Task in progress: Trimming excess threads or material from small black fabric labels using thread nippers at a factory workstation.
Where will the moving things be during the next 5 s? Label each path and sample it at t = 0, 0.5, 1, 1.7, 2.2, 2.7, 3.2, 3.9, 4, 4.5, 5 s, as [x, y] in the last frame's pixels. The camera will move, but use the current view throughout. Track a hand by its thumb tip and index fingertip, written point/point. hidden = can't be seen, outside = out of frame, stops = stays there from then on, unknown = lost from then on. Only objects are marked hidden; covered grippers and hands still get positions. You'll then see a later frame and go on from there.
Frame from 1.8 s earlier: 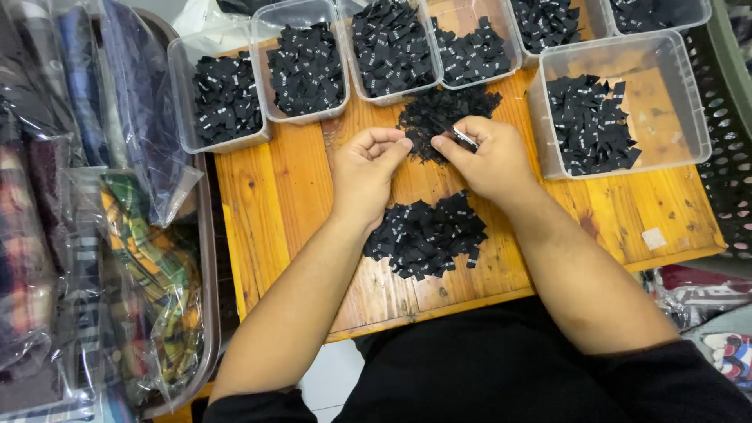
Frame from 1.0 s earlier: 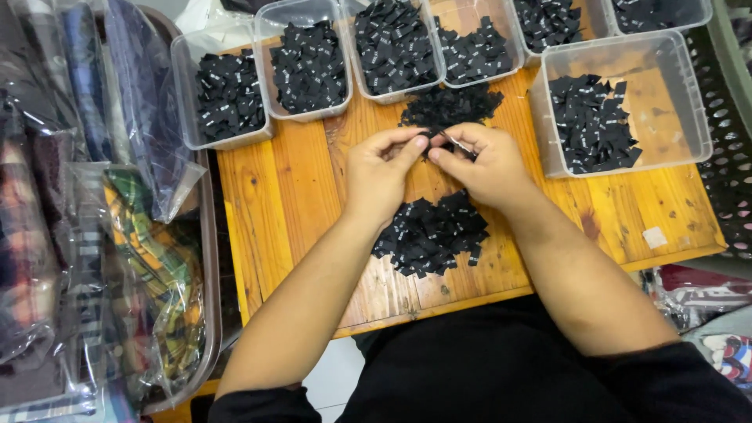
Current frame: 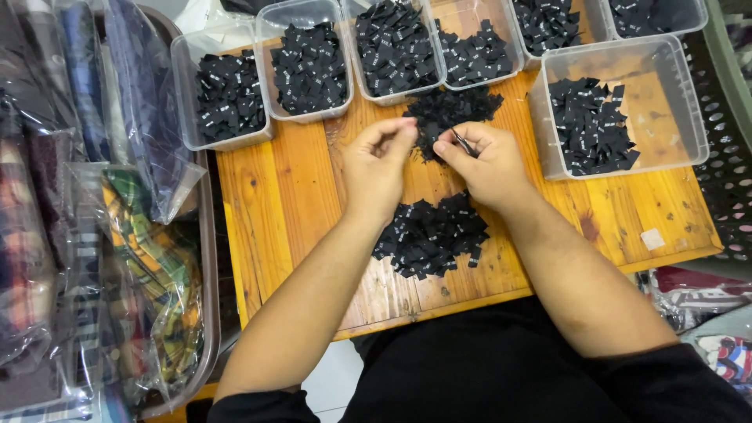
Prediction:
metal thread nippers: [463, 143] [464, 144] [468, 142] [455, 134] [449, 139] [443, 149] [443, 153] [443, 155] [443, 153] [448, 144] [449, 139]
left hand: [413, 126]/[410, 115] [408, 128]/[416, 111] [431, 140]/[425, 138] [422, 137]/[427, 130] [415, 140]/[416, 130] [419, 146]/[419, 138] [420, 146]/[421, 140] [421, 146]/[421, 141] [421, 147]/[421, 142] [421, 145]/[422, 139] [416, 144]/[417, 135]
right hand: [439, 143]/[436, 141] [439, 146]/[436, 141] [442, 142]/[440, 138] [458, 140]/[450, 120] [456, 144]/[446, 135] [450, 157]/[444, 147] [448, 160]/[444, 151] [445, 158]/[442, 153] [445, 158]/[442, 153] [454, 150]/[448, 147] [456, 148]/[450, 141]

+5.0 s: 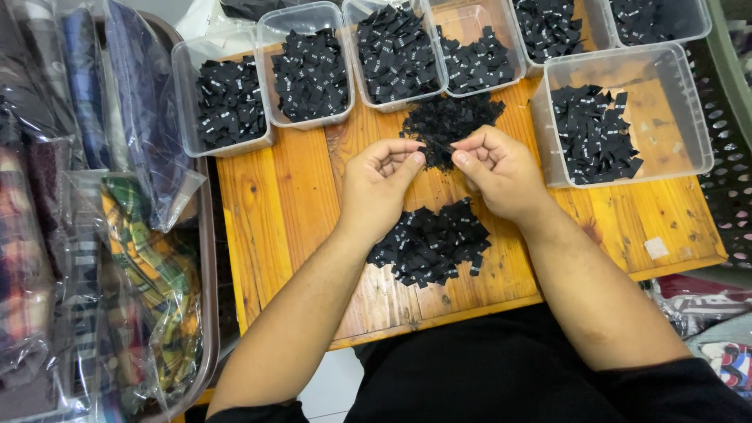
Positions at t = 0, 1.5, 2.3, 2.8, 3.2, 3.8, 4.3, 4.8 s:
metal thread nippers: [451, 147] [454, 142] [442, 152] [441, 161] [441, 162] [441, 162] [451, 163] [471, 154]
right hand: [458, 156]/[452, 149] [463, 151]/[456, 141] [453, 159]/[447, 148] [446, 167]/[442, 157] [446, 167]/[441, 159] [444, 166]/[440, 158] [444, 159]/[440, 155] [448, 153]/[446, 142]

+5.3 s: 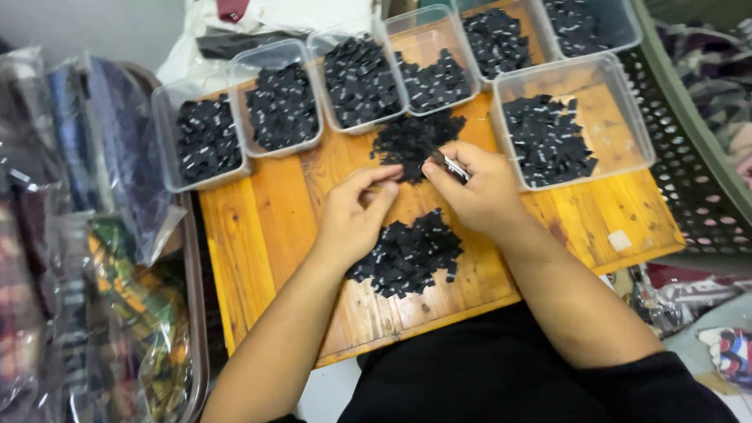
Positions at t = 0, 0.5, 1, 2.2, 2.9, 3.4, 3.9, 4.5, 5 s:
metal thread nippers: [452, 167] [577, 139] [456, 178] [438, 168] [439, 158] [435, 156] [433, 165] stops
small black fabric label: hidden hidden [409, 223] [405, 224] [419, 167] [405, 149] [419, 159] stops
left hand: [393, 185]/[401, 166] [412, 217]/[419, 203] [399, 229]/[399, 224] [398, 231]/[402, 228] [414, 174]/[421, 168] [404, 152]/[407, 142] [417, 161]/[419, 155] stops
right hand: [429, 165]/[427, 159] [577, 145]/[602, 87] [449, 178]/[442, 163] [443, 174]/[438, 158] [446, 162]/[441, 153] [444, 161]/[441, 148] [441, 166]/[437, 159] stops

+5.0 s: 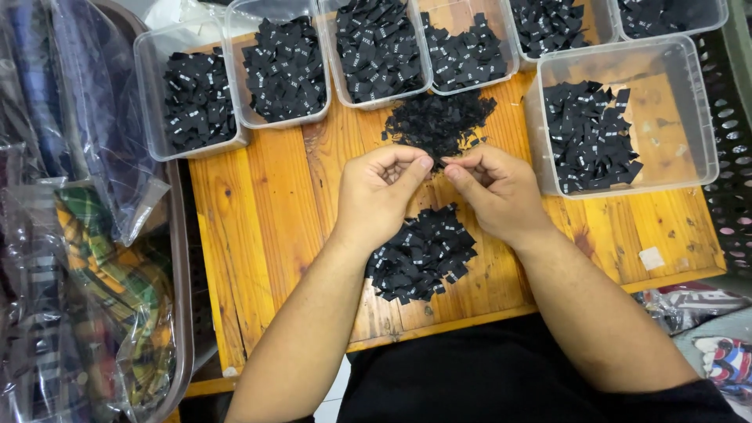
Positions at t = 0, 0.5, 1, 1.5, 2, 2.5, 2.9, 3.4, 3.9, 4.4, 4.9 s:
metal thread nippers: [444, 163] [453, 150] [444, 161] [449, 156] [451, 149] [449, 151] [441, 157] [442, 162] [442, 161] [453, 150] [477, 162]
left hand: [427, 161]/[432, 157] [421, 158]/[423, 138] [419, 157]/[426, 149] [420, 156]/[427, 147] [413, 158]/[419, 147] [420, 158]/[415, 147] [421, 155]/[421, 142] [426, 159]/[429, 152] stops
right hand: [452, 164]/[450, 164] [463, 157]/[456, 148] [455, 169]/[451, 159] [460, 161]/[454, 155] [462, 157]/[457, 145] [460, 158]/[452, 145] [450, 166]/[446, 153] [453, 169]/[450, 155] [453, 168]/[450, 160] [463, 158]/[454, 145] [456, 164]/[454, 164]

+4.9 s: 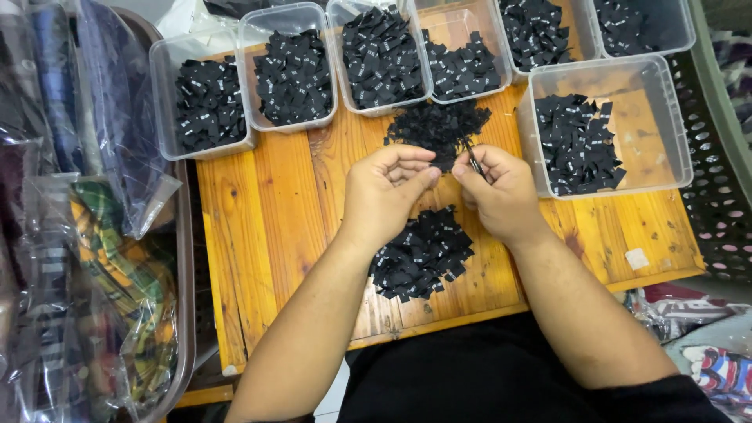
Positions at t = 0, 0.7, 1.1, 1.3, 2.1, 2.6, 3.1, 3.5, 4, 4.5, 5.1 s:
metal thread nippers: [475, 163] [480, 159] [486, 157] [457, 160] [448, 169] [443, 167] [444, 168] [457, 150] [463, 162] [467, 163] [576, 162]
small black fabric label: [443, 163] [441, 165] [439, 164] [425, 154] [427, 154] [432, 160] [433, 160] [440, 156] [442, 165] [445, 164] [554, 161]
left hand: [435, 172]/[432, 153] [433, 167]/[432, 155] [431, 168]/[428, 159] [419, 157]/[411, 151] [421, 156]/[410, 156] [428, 163]/[420, 163] [430, 163]/[422, 164] [432, 161]/[427, 153] [438, 164]/[433, 153] [438, 162]/[414, 124] [408, 188]/[417, 184]
right hand: [455, 165]/[453, 166] [461, 163]/[456, 163] [465, 160]/[458, 154] [469, 167]/[448, 163] [458, 178]/[447, 163] [454, 177]/[442, 166] [452, 173]/[443, 164] [466, 157]/[451, 146] [448, 167]/[444, 166] [449, 165]/[447, 163] [567, 140]/[570, 144]

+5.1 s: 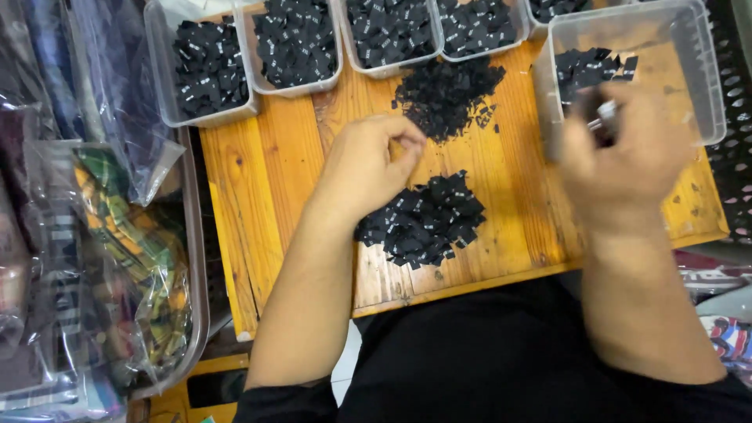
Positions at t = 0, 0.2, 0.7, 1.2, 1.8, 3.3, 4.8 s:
metal thread nippers: [600, 115] [636, 99] [479, 166] [478, 161] [495, 133] [470, 146] [458, 130]
small black fabric label: [576, 115] [612, 101] hidden hidden hidden hidden hidden
small black fabric label: hidden hidden hidden [441, 166] [468, 148] [454, 132] [447, 128]
left hand: [419, 148]/[428, 144] [414, 183]/[427, 168] [414, 181]/[435, 146] [421, 147]/[432, 113] [468, 156]/[474, 133] [451, 136]/[452, 128] [440, 125]/[442, 120]
right hand: [591, 91]/[595, 96] [628, 98]/[640, 76] [454, 167]/[456, 149] [450, 166]/[451, 164] [465, 148]/[464, 152] [470, 150]/[468, 136] [461, 135]/[455, 135]

